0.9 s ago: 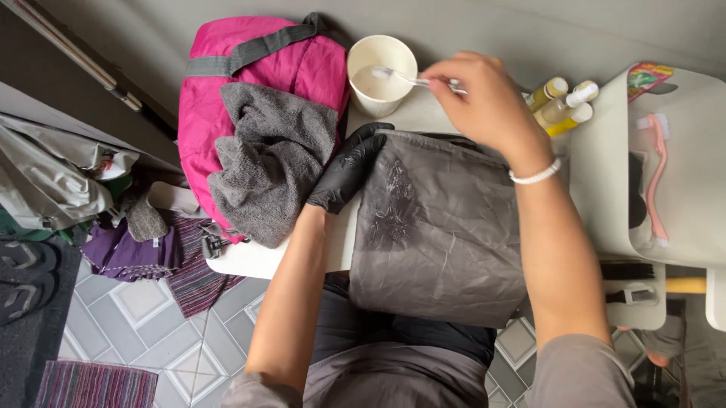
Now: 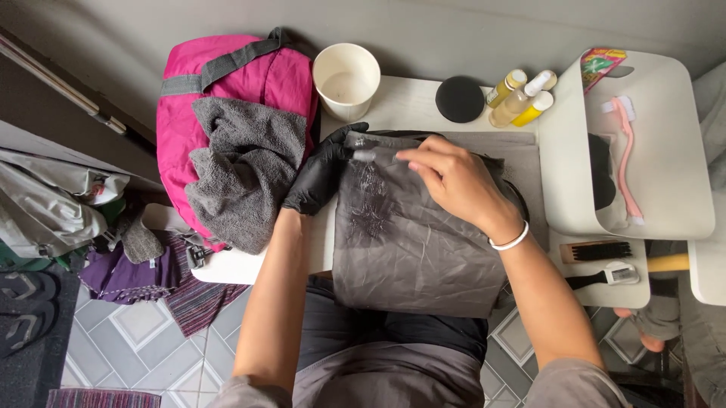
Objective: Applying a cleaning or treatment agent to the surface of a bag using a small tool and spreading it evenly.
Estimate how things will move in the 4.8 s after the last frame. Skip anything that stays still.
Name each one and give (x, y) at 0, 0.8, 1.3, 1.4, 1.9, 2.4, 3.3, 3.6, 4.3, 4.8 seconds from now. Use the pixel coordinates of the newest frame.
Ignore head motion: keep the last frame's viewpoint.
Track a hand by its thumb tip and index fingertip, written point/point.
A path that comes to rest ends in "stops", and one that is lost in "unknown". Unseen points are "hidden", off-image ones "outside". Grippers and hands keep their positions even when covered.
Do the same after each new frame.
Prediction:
small clear-handled white toothbrush: (398, 160) (401, 164) (402, 171) (408, 149) (414, 162) (414, 190) (430, 194) (429, 214) (426, 221) (416, 203)
left hand: (358, 149)/(368, 121) (351, 130)/(358, 129) (348, 134)/(355, 131) (351, 134)/(354, 129) (351, 135)/(353, 131) (366, 132)/(363, 124) (357, 139)/(356, 127) (360, 135)/(360, 125) (354, 136)/(354, 129) (352, 135)/(354, 127)
right hand: (412, 159)/(399, 154) (418, 163)/(403, 157) (420, 169)/(404, 163) (423, 162)/(407, 156) (429, 171)/(412, 166) (433, 186)/(418, 183) (447, 198)/(431, 196) (448, 213)/(432, 210) (444, 217)/(429, 217) (430, 215)/(416, 214)

